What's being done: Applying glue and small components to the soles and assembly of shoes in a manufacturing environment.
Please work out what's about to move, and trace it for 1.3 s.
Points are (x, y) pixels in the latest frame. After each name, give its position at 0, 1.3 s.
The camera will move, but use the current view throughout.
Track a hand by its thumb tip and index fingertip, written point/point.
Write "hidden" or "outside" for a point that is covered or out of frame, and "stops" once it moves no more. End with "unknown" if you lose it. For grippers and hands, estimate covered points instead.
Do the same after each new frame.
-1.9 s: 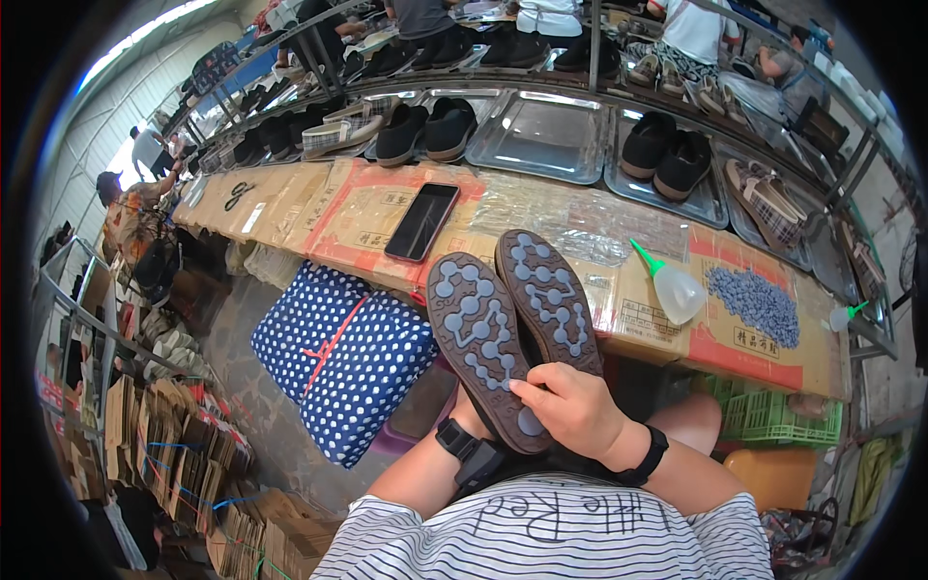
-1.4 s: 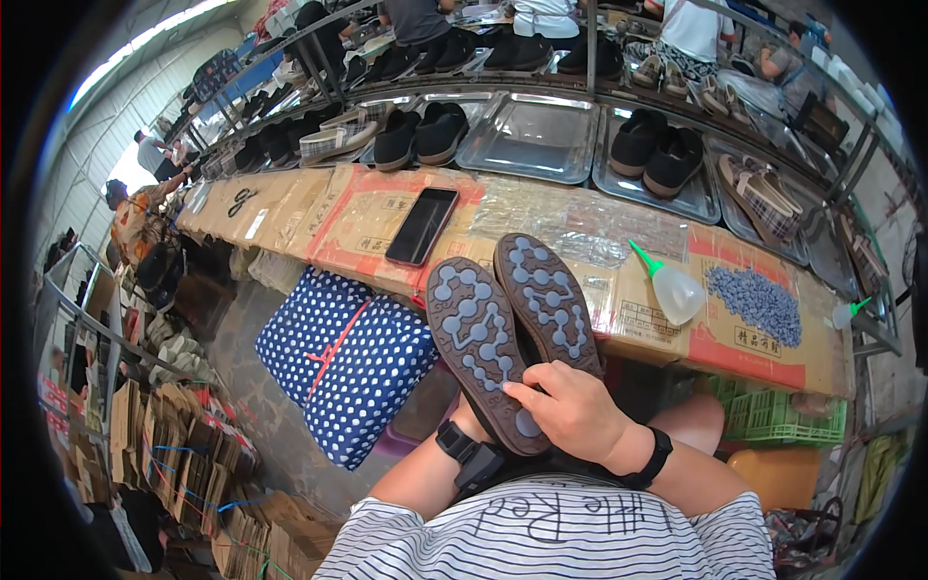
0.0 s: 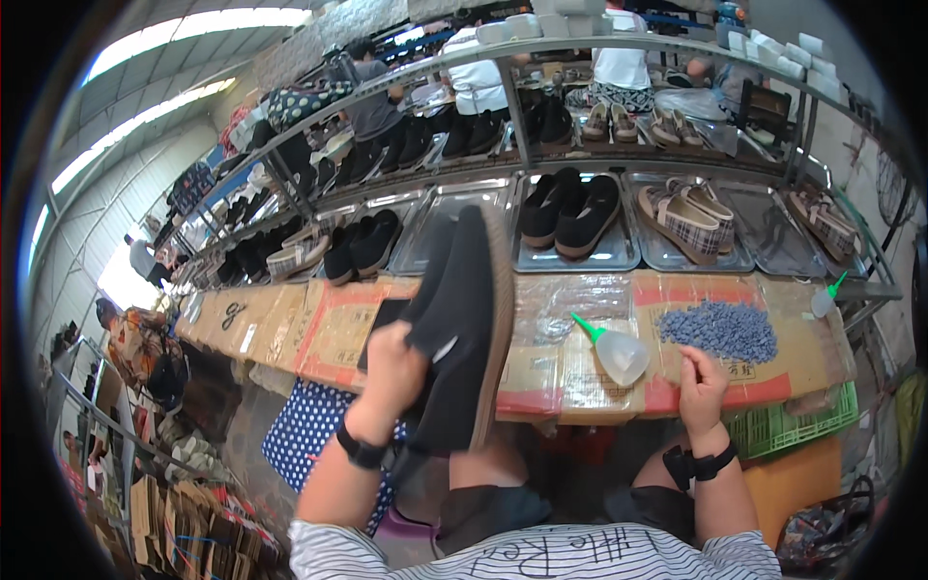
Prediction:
pair of black shoes with brown soles: (457, 326) (480, 214)
pair of black shoes with brown soles: (570, 210) (516, 281)
left hand: (427, 328)/(427, 327) (458, 293)/(449, 297)

